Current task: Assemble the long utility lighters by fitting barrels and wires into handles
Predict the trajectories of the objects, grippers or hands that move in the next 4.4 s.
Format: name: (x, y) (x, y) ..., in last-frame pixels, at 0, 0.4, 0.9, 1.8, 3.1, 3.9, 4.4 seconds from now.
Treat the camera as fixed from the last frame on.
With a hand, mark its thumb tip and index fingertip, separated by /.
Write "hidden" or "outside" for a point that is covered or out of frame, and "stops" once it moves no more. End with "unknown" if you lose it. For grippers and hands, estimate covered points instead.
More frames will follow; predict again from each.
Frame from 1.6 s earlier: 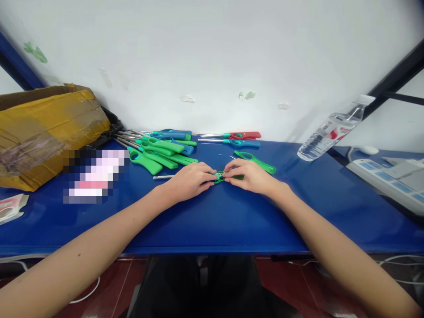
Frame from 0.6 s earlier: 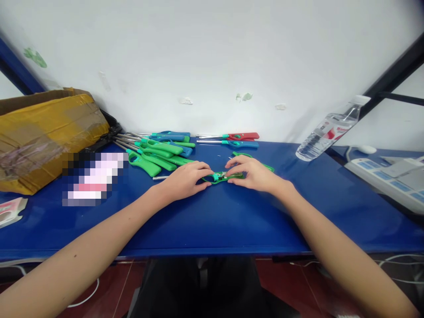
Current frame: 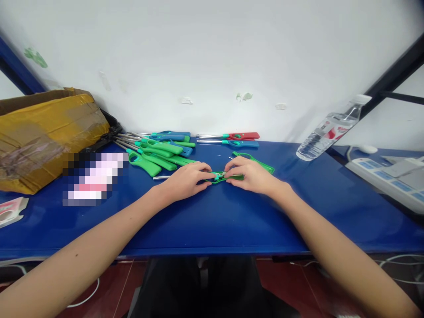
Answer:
left hand: (208, 183)/(217, 178) (209, 183)/(218, 179) (210, 184)/(219, 179) (211, 183)/(218, 181) (203, 180)/(206, 175) (199, 179)/(203, 180) (203, 174)/(208, 174)
right hand: (229, 180)/(225, 181) (227, 182)/(225, 184) (228, 181)/(225, 183) (229, 177)/(225, 173) (228, 179)/(224, 176) (230, 184)/(229, 185) (226, 183)/(218, 170)

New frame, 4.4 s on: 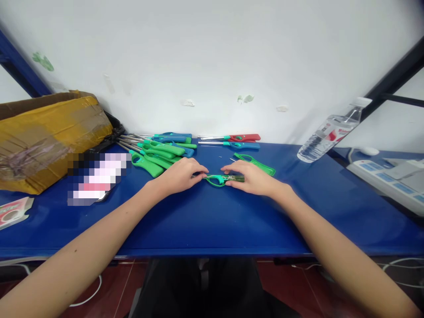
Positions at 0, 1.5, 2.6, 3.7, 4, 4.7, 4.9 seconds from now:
green utility lighter body with metal barrel: (214, 179) (215, 182) (218, 184) (216, 181) (215, 181) (223, 181) (224, 181)
green handle cover half: (258, 164) (258, 164) (258, 164) (258, 164) (258, 164) (246, 160) (247, 160)
left hand: (204, 175)/(209, 175) (207, 180)/(209, 182) (209, 180)/(213, 183) (208, 182)/(211, 183) (206, 185)/(208, 177) (216, 187)/(225, 183) (215, 186)/(225, 182)
right hand: (227, 184)/(220, 172) (227, 188)/(221, 180) (228, 189)/(223, 182) (227, 181)/(223, 179) (228, 183)/(223, 180) (245, 158)/(243, 158) (248, 160)/(247, 158)

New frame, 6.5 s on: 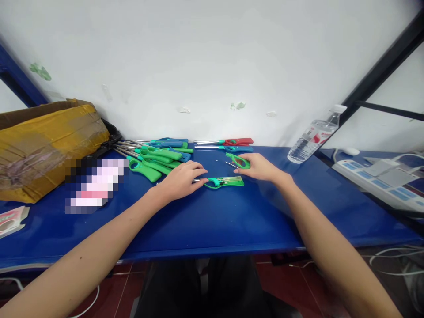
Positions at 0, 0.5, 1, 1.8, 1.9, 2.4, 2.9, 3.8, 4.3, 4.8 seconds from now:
green handle cover half: (241, 162) (242, 166) (250, 159) (243, 168) (247, 166) (224, 162) (222, 179) stops
left hand: (208, 180)/(208, 174) (212, 188)/(218, 181) (210, 185)/(215, 172) (202, 174)/(200, 171) (203, 176)/(200, 173) (193, 161)/(196, 161) (198, 169)/(201, 173) (200, 182)/(204, 181) (201, 183)/(204, 182) (202, 185)/(205, 180)
right hand: (233, 171)/(242, 169) (236, 179)/(236, 173) (242, 146)/(232, 156) (240, 146)/(227, 155) (244, 146)/(229, 153) (220, 174)/(216, 156) (217, 191)/(209, 176) (217, 190)/(210, 181) (217, 191)/(210, 183) (219, 189)/(216, 180)

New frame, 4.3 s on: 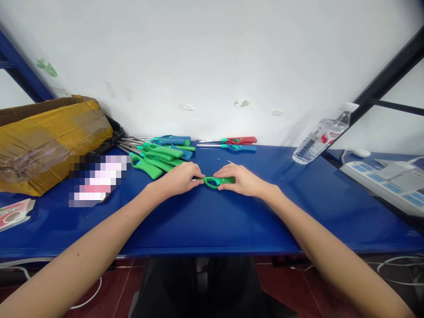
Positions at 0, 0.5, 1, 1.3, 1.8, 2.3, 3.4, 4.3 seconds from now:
green utility lighter body with metal barrel: (211, 183) (210, 182) (212, 180) (213, 175) (210, 177) (213, 173) (213, 171) (208, 168)
green handle cover half: (221, 181) (220, 179) (219, 178) (223, 172) (219, 175) (226, 170) (225, 167) (223, 164)
left hand: (202, 182)/(206, 180) (204, 183)/(207, 179) (212, 184)/(211, 184) (210, 179)/(206, 180) (211, 182)/(205, 181) (213, 177)/(207, 176) (212, 177)/(212, 168) (203, 174)/(204, 169)
right hand: (218, 190)/(211, 182) (221, 188)/(218, 179) (222, 180)/(220, 181) (224, 179)/(223, 172) (224, 180)/(221, 177) (232, 176)/(229, 168) (233, 155)/(225, 165) (233, 169)/(229, 163)

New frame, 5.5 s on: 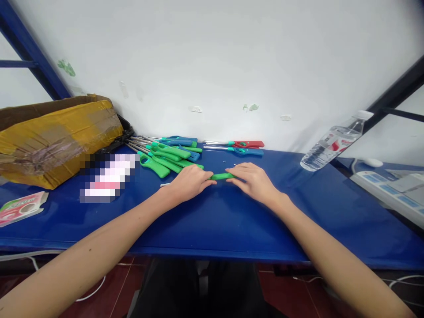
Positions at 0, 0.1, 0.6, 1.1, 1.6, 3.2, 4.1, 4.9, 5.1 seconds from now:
green handle cover half: (223, 176) (225, 177) (221, 176) (229, 168) (230, 168) (229, 181) (227, 182) (229, 179) (234, 179)
left hand: (215, 183)/(206, 183) (216, 184)/(207, 183) (215, 181)/(207, 181) (216, 177)/(209, 178) (214, 175)/(208, 175) (211, 187)/(216, 174) (211, 186)/(210, 182) (229, 197)/(224, 174) (230, 202)/(229, 176)
right hand: (229, 180)/(225, 173) (230, 181)/(225, 174) (225, 180)/(218, 175) (231, 178)/(230, 156) (240, 172)/(239, 166) unknown

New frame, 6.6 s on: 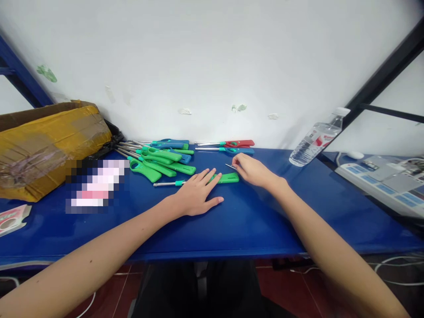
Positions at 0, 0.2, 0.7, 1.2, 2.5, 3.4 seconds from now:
right hand: (236, 164)/(234, 167) (239, 168)/(237, 170) (238, 170)/(237, 173) (238, 169)/(234, 172) (237, 173)/(236, 176) (238, 174)/(234, 178)

